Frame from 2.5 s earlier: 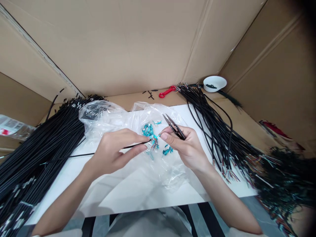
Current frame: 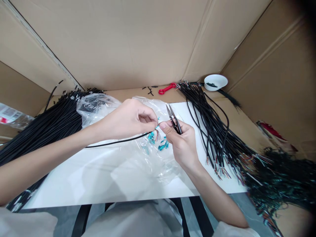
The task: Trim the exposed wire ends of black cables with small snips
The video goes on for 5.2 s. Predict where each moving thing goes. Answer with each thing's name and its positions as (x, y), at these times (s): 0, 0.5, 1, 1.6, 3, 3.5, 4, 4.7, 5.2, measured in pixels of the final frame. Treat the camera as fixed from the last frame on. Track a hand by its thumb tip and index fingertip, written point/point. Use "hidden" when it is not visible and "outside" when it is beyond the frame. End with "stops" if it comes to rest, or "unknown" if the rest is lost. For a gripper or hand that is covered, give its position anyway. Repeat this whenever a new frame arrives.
black-handled thread snips: (174, 120) (174, 121) (173, 120) (170, 122) (169, 123) (168, 122) (166, 123) (166, 124) (165, 126)
black cable with exposed wires: (101, 145) (157, 135) (104, 146) (65, 151) (91, 147) (88, 147) (60, 155) (46, 160) (92, 150)
left hand: (156, 127)/(155, 132) (154, 127)/(153, 133) (156, 127)/(154, 135) (153, 129)/(153, 132) (152, 130)/(151, 129) (151, 130)/(153, 128) (156, 124)/(154, 127) (150, 123)/(156, 127) (151, 125)/(154, 129)
right hand: (160, 123)/(165, 132) (159, 123)/(166, 134) (159, 123)/(164, 133) (155, 125)/(158, 127) (155, 128)/(157, 131) (155, 128)/(158, 131) (152, 130)/(160, 137) (149, 130)/(156, 134) (149, 131)/(155, 136)

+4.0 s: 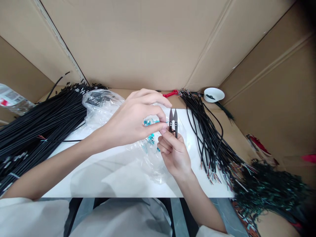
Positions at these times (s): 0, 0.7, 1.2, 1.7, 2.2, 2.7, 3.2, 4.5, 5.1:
black-handled thread snips: (173, 124) (173, 124) (173, 126) (171, 127) (172, 126) (169, 127) (170, 128) (162, 123) (163, 123)
black cable with exposed wires: (77, 140) (66, 142) (105, 139) (97, 141) (105, 142) (74, 145) (91, 144) stops
left hand: (165, 123)/(163, 126) (161, 121)/(165, 125) (162, 123)/(163, 127) (161, 127)/(158, 132) (161, 122)/(158, 126) (162, 117)/(156, 117) (160, 118)/(157, 123) (139, 117)/(133, 128) (143, 117)/(143, 119)
right hand: (161, 128)/(166, 136) (159, 128)/(162, 133) (159, 129)/(162, 134) (157, 131)/(161, 136) (158, 129)/(161, 134) (157, 128)/(165, 139) (155, 127)/(163, 139) (145, 125)/(155, 137) (147, 125)/(155, 138)

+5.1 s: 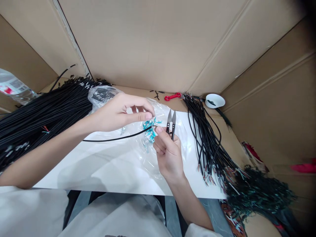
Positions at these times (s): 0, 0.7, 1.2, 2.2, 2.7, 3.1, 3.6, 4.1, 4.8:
black-handled thread snips: (171, 125) (168, 124) (167, 126) (180, 127) (182, 125) (182, 126) (177, 126) stops
black cable with exposed wires: (101, 140) (98, 139) (98, 146) (94, 142) (90, 142) (95, 144) (92, 147) (96, 145) (86, 147)
left hand: (153, 118)/(153, 120) (153, 122)/(156, 127) (157, 123)/(153, 122) (160, 127)/(159, 130) (160, 130)/(160, 133) (158, 133)/(159, 137) (154, 135)/(159, 138) (157, 134)/(160, 137) (156, 134)/(160, 137)
right hand: (157, 126)/(162, 138) (155, 127)/(160, 137) (154, 128)/(159, 136) (164, 126)/(165, 129) (167, 125)/(167, 132) (166, 126)/(165, 132) stops

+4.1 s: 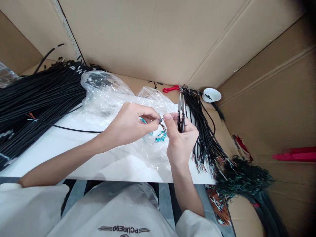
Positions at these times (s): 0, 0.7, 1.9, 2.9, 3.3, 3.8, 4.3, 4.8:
black-handled thread snips: (181, 113) (180, 114) (187, 115) (177, 140) (175, 141) stops
black cable with exposed wires: (92, 132) (81, 134) (96, 133) (110, 119) (110, 120) (108, 120) stops
left hand: (157, 123)/(160, 126) (157, 123)/(160, 126) (153, 126)/(154, 124) (144, 129)/(153, 131) (145, 130)/(154, 131) (144, 129)/(153, 134) (144, 128)/(150, 131) (142, 128)/(150, 131)
right hand: (166, 113)/(165, 120) (166, 114)/(165, 120) (170, 116)/(169, 122) (179, 136)/(182, 148) (179, 135)/(191, 151) (176, 135)/(188, 150) stops

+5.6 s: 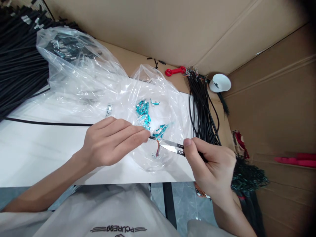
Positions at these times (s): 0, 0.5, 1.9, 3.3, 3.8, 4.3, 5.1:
black-handled thread snips: (180, 149) (188, 150) (181, 156) (178, 155) stops
black cable with exposed wires: (72, 124) (73, 115) (75, 119) (70, 123) (70, 122) (69, 123) (68, 124)
left hand: (141, 133)/(147, 136) (142, 129)/(145, 134) (134, 136)/(147, 137) (127, 142)/(152, 144) (127, 141)/(150, 144) unknown
right hand: (185, 142)/(200, 168) (193, 142)/(211, 172) (185, 148)/(198, 174) (184, 147)/(202, 174) (183, 147)/(200, 173) (182, 146)/(198, 173) (183, 147)/(200, 175)

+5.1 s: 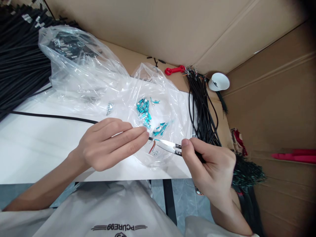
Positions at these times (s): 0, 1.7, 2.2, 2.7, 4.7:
black-handled thread snips: (178, 149) (165, 131) (183, 148) (179, 161) (179, 160)
black cable with exposed wires: (73, 118) (62, 124) (54, 126) (53, 127) (50, 124)
left hand: (129, 138)/(155, 138) (128, 147)/(155, 146) (117, 151)/(147, 150) (119, 144)/(142, 148) (120, 145)/(145, 143)
right hand: (184, 142)/(200, 169) (158, 146)/(159, 148) (187, 145)/(172, 155) (181, 167)/(183, 169) (179, 164)/(180, 167)

